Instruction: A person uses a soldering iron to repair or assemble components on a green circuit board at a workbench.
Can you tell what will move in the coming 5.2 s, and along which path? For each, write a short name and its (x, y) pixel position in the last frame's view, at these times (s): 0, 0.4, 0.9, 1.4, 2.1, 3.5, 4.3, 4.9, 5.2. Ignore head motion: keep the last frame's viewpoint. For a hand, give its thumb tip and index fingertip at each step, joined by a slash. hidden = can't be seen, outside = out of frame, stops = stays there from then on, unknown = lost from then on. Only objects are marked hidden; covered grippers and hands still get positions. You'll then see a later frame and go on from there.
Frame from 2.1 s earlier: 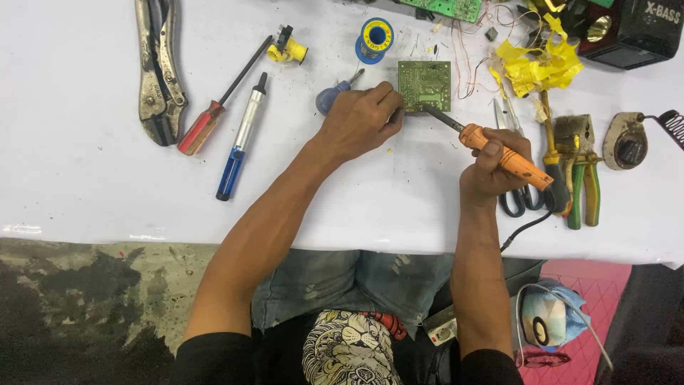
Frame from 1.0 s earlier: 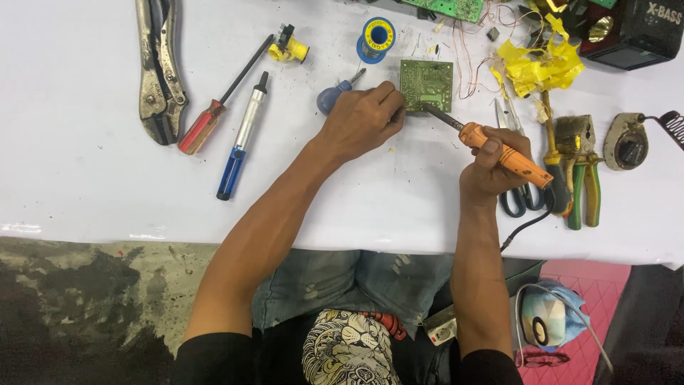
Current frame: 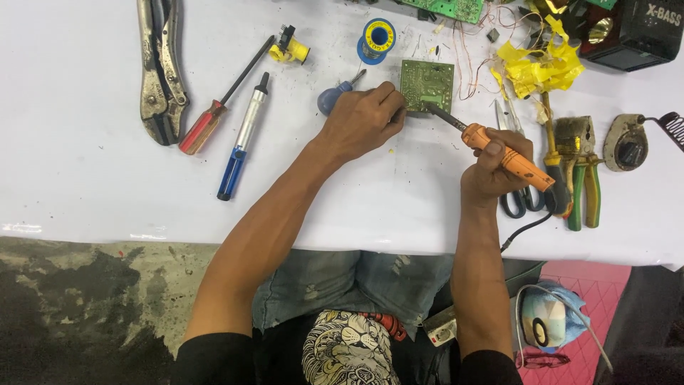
orange soldering iron: (493, 149) (492, 149) (490, 147) (489, 148) (490, 147) (491, 149) (501, 133) (506, 114) (484, 79)
left hand: (403, 110)/(398, 106) (402, 109)/(396, 106) (401, 112)/(396, 107) (401, 111)/(396, 108) (401, 112)/(397, 106) (402, 112)/(398, 106) (403, 101)/(399, 97) (406, 98)/(402, 98) (408, 99)/(407, 95)
right hand: (500, 140)/(494, 134) (500, 142)/(493, 134) (497, 140)/(491, 134) (496, 142)/(490, 134) (495, 140)/(490, 134) (498, 143)/(492, 136) (490, 131)/(509, 118) (492, 119)/(508, 93) (456, 92)/(464, 83)

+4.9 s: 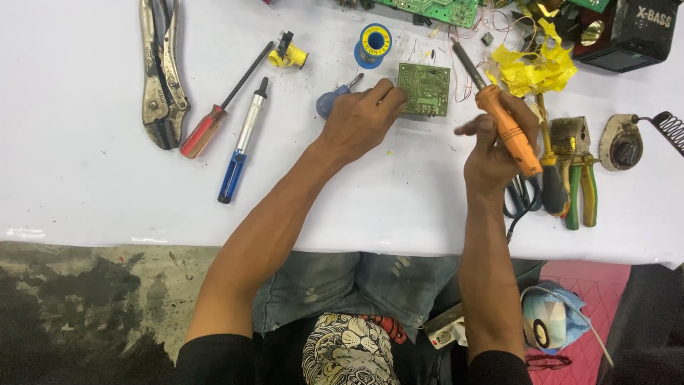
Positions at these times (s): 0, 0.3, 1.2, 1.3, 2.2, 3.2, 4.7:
orange soldering iron: (499, 115) (476, 81) (446, 104) (446, 104) (466, 96) (503, 118) (480, 130)
right hand: (485, 121)/(501, 95) (450, 95)/(457, 86) (417, 102)/(423, 103) (416, 102)/(421, 102) (430, 102)/(443, 96) (503, 128)/(500, 101) (480, 124)/(471, 115)

